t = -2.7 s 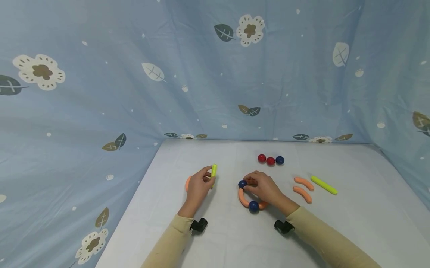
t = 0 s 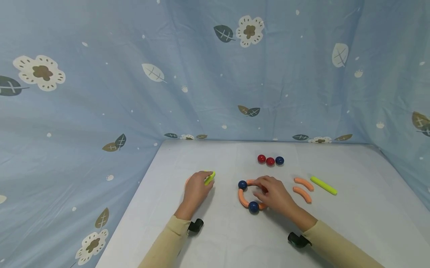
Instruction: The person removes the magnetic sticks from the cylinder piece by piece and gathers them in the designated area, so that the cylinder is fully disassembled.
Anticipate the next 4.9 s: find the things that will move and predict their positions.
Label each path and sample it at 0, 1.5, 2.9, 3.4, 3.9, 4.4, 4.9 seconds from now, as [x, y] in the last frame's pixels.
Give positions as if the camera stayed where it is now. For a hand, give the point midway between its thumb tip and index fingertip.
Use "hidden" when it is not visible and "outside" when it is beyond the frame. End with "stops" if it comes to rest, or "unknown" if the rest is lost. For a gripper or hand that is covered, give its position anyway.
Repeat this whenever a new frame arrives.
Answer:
orange curved stick: [263, 205] [264, 197] [261, 190] stops
left hand: [211, 178] [231, 188] [239, 192] stops
right hand: [252, 191] [260, 194] [250, 208] stops

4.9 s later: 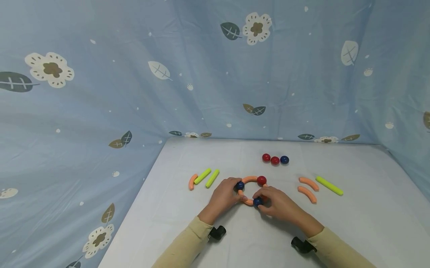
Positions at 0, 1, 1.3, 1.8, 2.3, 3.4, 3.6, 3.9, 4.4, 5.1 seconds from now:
blue magnetic ball: [258, 202] [262, 197] [262, 193] [263, 191] stops
red magnetic ball: [261, 180] [258, 174] [256, 173] stops
orange curved stick: [245, 199] [245, 199] [246, 198] [246, 197] [246, 197] [245, 197] [244, 197] [244, 197] [246, 199] [269, 196]
orange curved stick: [265, 188] [265, 182] [264, 179] stops
right hand: [255, 206] [261, 199] [262, 196] [262, 193] [258, 194] [244, 200] [244, 200] [244, 200] [245, 201] [269, 198]

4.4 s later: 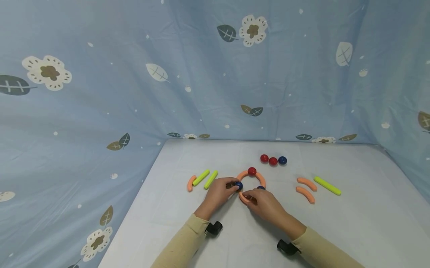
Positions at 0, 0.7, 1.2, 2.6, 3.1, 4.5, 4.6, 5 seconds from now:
blue magnetic ball: [239, 186] [239, 186] [239, 186] [239, 185] [238, 185] [250, 198] stops
blue magnetic ball: [261, 189] [261, 189] [261, 189] [261, 189] [262, 190] [258, 180] stops
red magnetic ball: [252, 171] [252, 171] [252, 171] [252, 171] [252, 171] [236, 180] stops
orange curved stick: [244, 199] [267, 196] [283, 194] hidden hidden hidden hidden hidden
orange curved stick: [242, 175] [242, 175] [242, 175] [242, 175] [242, 175] [237, 190] [237, 190] [239, 194]
orange curved stick: [262, 179] [262, 179] [262, 179] [262, 179] [262, 179] [247, 176] stops
left hand: [238, 186] [238, 186] [238, 187] [238, 186] [238, 186] [245, 201] [244, 201] [236, 187]
right hand: [244, 202] [267, 198] [281, 193] [282, 193] [264, 194] [261, 181] [261, 181] [260, 185]

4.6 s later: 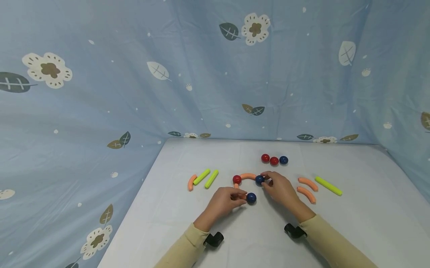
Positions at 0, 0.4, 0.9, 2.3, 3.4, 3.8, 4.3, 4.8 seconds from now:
blue magnetic ball: [251, 198] [251, 198] [251, 198] [272, 175] [273, 169] stops
orange curved stick: [238, 190] [240, 193] [240, 193] [239, 192] [239, 193] [239, 192] [241, 194] [243, 197]
left hand: [245, 200] [237, 187] [239, 184] [239, 184] [240, 185] [239, 184] [240, 186] [236, 184]
right hand: [262, 181] [261, 184] [249, 197] [271, 177] [271, 169] [270, 172] [263, 183] [253, 195]

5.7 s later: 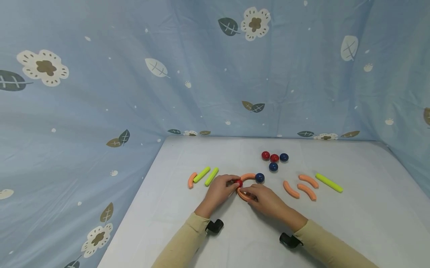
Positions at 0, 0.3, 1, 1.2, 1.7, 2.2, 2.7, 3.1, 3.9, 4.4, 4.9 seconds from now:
red magnetic ball: [239, 184] [239, 183] [239, 183] [239, 183] [239, 183] [239, 183] [239, 183] [239, 183] [238, 194] stops
orange curved stick: [243, 197] [244, 196] [270, 195] [286, 193] [319, 193] [329, 197] stops
left hand: [239, 183] [240, 183] [240, 184] [240, 184] [239, 184] [239, 184] [239, 184] [239, 184] [238, 194] stops
right hand: [243, 198] [244, 198] [272, 197] [288, 196] [320, 195] [332, 199] [331, 198] [309, 194] [271, 188] [258, 183] [251, 181]

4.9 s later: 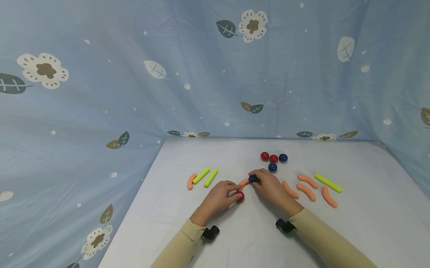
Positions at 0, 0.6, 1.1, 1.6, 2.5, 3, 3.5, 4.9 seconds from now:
blue magnetic ball: [253, 179] [258, 168] stops
red magnetic ball: [240, 197] [240, 197] [240, 196] [240, 196] [238, 193] [234, 187] stops
orange curved stick: [243, 184] [243, 183] [243, 183] [243, 183] [247, 185] [246, 184] [245, 184] [263, 187]
right hand: [250, 181] [256, 170] [257, 167] [257, 167] [259, 174] [252, 184] [245, 186] [262, 190]

